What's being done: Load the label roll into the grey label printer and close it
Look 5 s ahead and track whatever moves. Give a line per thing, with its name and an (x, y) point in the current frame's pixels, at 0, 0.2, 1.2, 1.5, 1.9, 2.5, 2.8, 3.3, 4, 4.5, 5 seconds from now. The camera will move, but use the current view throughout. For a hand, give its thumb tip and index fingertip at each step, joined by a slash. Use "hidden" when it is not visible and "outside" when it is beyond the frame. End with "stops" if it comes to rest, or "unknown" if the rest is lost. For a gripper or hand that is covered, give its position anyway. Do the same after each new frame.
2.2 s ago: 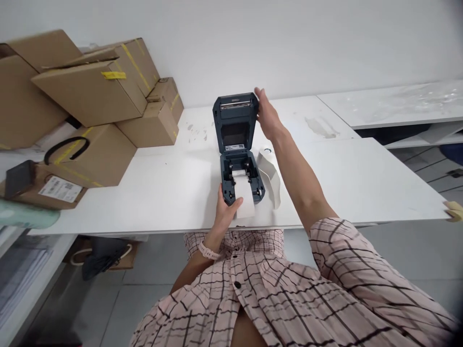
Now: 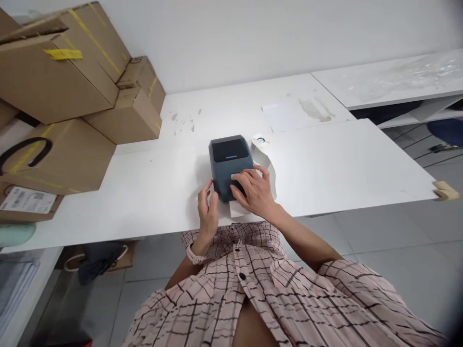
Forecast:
grey label printer: (232, 168) (235, 168) (229, 148) (229, 147) (229, 148) (228, 149) (228, 149) stops
small narrow label roll: hidden hidden (234, 168) (232, 170) (303, 156) (279, 152) stops
large wide label roll: (260, 145) (260, 145) (260, 145) (260, 145) (260, 145) (260, 145) (261, 143) (245, 147) (232, 164) stops
left hand: (214, 192)/(211, 183) (218, 190)/(210, 176) (222, 169)/(211, 150) (218, 169)/(209, 150) (217, 168)/(211, 153) (218, 167)/(211, 153) (216, 168)/(211, 153) (217, 169)/(213, 153) (217, 170)/(211, 152) (216, 168)/(215, 155) (228, 183)/(220, 170)
right hand: (235, 186)/(231, 182) (253, 185)/(255, 167) (231, 166)/(228, 168) (232, 173)/(220, 172) (301, 162)/(297, 150) (286, 148)/(284, 131) (260, 151)/(255, 135) (240, 153)/(236, 135) (223, 177)/(218, 163) (233, 207)/(224, 189) (230, 208)/(227, 191)

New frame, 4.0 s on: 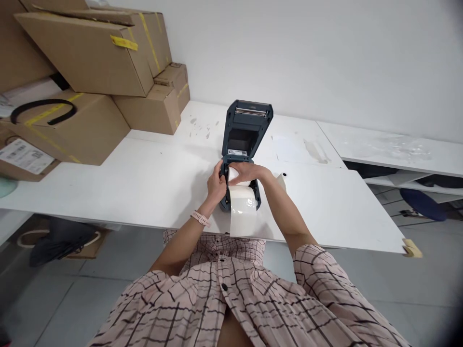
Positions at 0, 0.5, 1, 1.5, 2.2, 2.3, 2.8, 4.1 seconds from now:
grey label printer: (241, 158) (240, 161) (241, 158) (243, 159) (243, 160) (243, 160) (243, 179) (244, 180)
left hand: (223, 177)/(223, 160) (223, 175)/(225, 164) (233, 192)/(227, 178) (231, 191)/(229, 178) (236, 204)/(217, 184) (232, 206)/(213, 187) (232, 187)/(215, 174) (238, 216)/(228, 227)
right hand: (228, 185)/(226, 172) (232, 215)/(228, 197) (230, 215)/(230, 199) (225, 211)/(231, 197) (276, 100)/(268, 96) (282, 95)/(266, 96) (255, 187)/(264, 172) (248, 197)/(252, 180)

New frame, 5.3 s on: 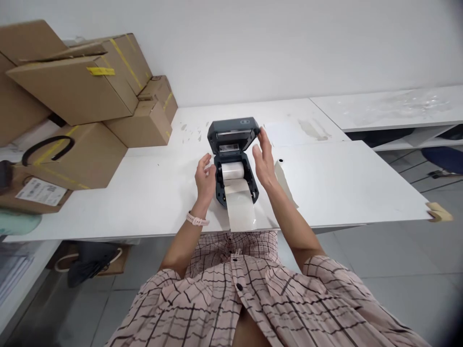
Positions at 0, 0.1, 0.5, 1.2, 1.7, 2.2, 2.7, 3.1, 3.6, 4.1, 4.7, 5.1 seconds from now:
grey label printer: (234, 159) (233, 156) (233, 155) (233, 154) (233, 156) (233, 154) (233, 155) (232, 155) (232, 155) (233, 155) (234, 171) (236, 176)
small narrow label roll: (279, 163) (279, 163) (279, 163) (279, 163) (279, 163) (276, 166) (232, 174) stops
large wide label roll: (232, 171) (232, 171) (232, 171) (249, 163) (259, 155) stops
left hand: (216, 164)/(211, 155) (221, 168)/(213, 158) (219, 178)/(217, 171) (219, 178)/(221, 175) (218, 178)/(221, 175) (218, 178)/(221, 175) (219, 177)/(221, 174) (222, 176)/(220, 168) (226, 174)/(222, 166) (218, 195)/(217, 186) (207, 194)/(215, 189) (228, 183)/(220, 175)
right hand: (255, 148)/(259, 129) (246, 135)/(255, 114) (233, 144)/(236, 118) (251, 172)/(235, 138) (260, 158)/(256, 138) (279, 166)/(274, 158) (233, 174)/(226, 171) (237, 188)/(230, 183) (238, 198)/(228, 190) (255, 182)/(251, 165) (254, 143)/(241, 141) (245, 184)/(254, 167)

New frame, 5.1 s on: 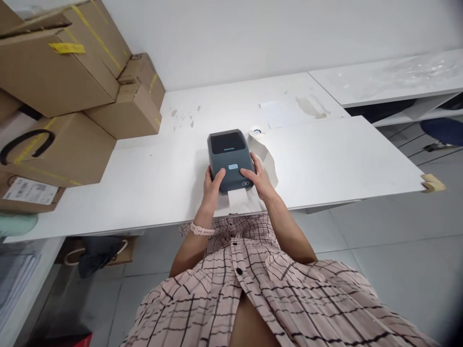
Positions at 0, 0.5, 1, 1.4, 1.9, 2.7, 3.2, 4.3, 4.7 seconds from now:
grey label printer: (231, 161) (230, 163) (230, 164) (226, 165) (230, 159) (225, 140) stops
small narrow label roll: (227, 160) (227, 160) (227, 160) (227, 160) (227, 160) (227, 160) (227, 162) (271, 153) (271, 153)
left hand: (223, 168)/(215, 161) (225, 191)/(222, 194) (239, 199)/(236, 203) (239, 201)/(235, 205) (213, 192)/(223, 201) (220, 163)/(213, 146) (218, 163)/(212, 146) (216, 165)/(208, 149) (216, 165)/(208, 149)
right hand: (241, 168)/(250, 150) (241, 168)/(249, 151) (241, 168)/(247, 152) (226, 179)/(225, 170) (262, 165)/(260, 151) (228, 116)/(226, 106) (228, 165)/(218, 164) (269, 140)/(266, 125) (256, 132)/(253, 118)

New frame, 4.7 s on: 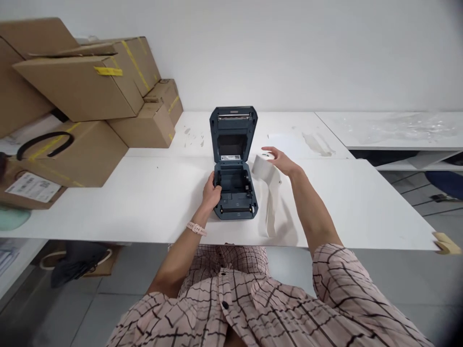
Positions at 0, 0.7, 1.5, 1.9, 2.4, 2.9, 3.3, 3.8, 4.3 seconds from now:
grey label printer: (234, 165) (235, 162) (234, 164) (233, 163) (233, 170) (235, 186) stops
large wide label roll: (263, 165) (236, 183) (233, 180) stops
left hand: (220, 188)/(215, 170) (222, 188)/(217, 170) (222, 185)/(215, 171) (230, 205)/(216, 187) (222, 206)/(214, 190) (229, 199)/(215, 183) (228, 202)/(213, 185) (230, 219)/(216, 210) (238, 232)/(233, 239)
right hand: (263, 163)/(261, 148) (227, 191)/(212, 166) (224, 214)/(221, 195) (257, 178)/(248, 173) (267, 129)/(243, 130) (249, 191)/(256, 179) (248, 194)/(257, 181) (248, 193)/(254, 180) (246, 197)/(248, 180)

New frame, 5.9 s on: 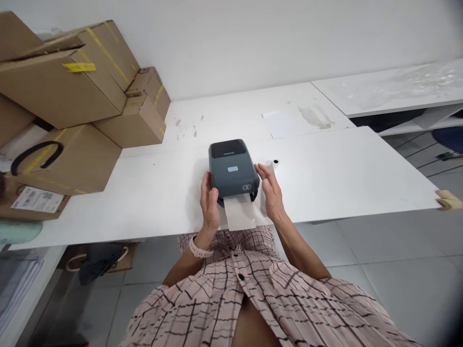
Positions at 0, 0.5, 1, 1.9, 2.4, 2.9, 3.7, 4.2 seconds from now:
grey label printer: (233, 170) (228, 152) stops
small narrow label roll: (273, 165) (273, 165) (273, 165) (273, 165) (273, 165) (257, 153) (230, 172) (229, 173)
large wide label roll: (229, 167) (229, 167) (230, 167) (262, 148) (258, 151) stops
left hand: (213, 185)/(205, 168) (219, 172)/(209, 159) (217, 176)/(213, 160) (216, 175)/(211, 160) (216, 175)/(212, 160) (217, 175)/(211, 160) (220, 173)/(212, 159) (221, 173)/(212, 159)
right hand: (263, 177)/(257, 161) (231, 114)/(240, 83) (230, 176)/(217, 160) (258, 148)/(261, 125) (279, 155)/(275, 141) (256, 166)/(250, 155) (235, 194)/(228, 190) (234, 203)/(225, 196)

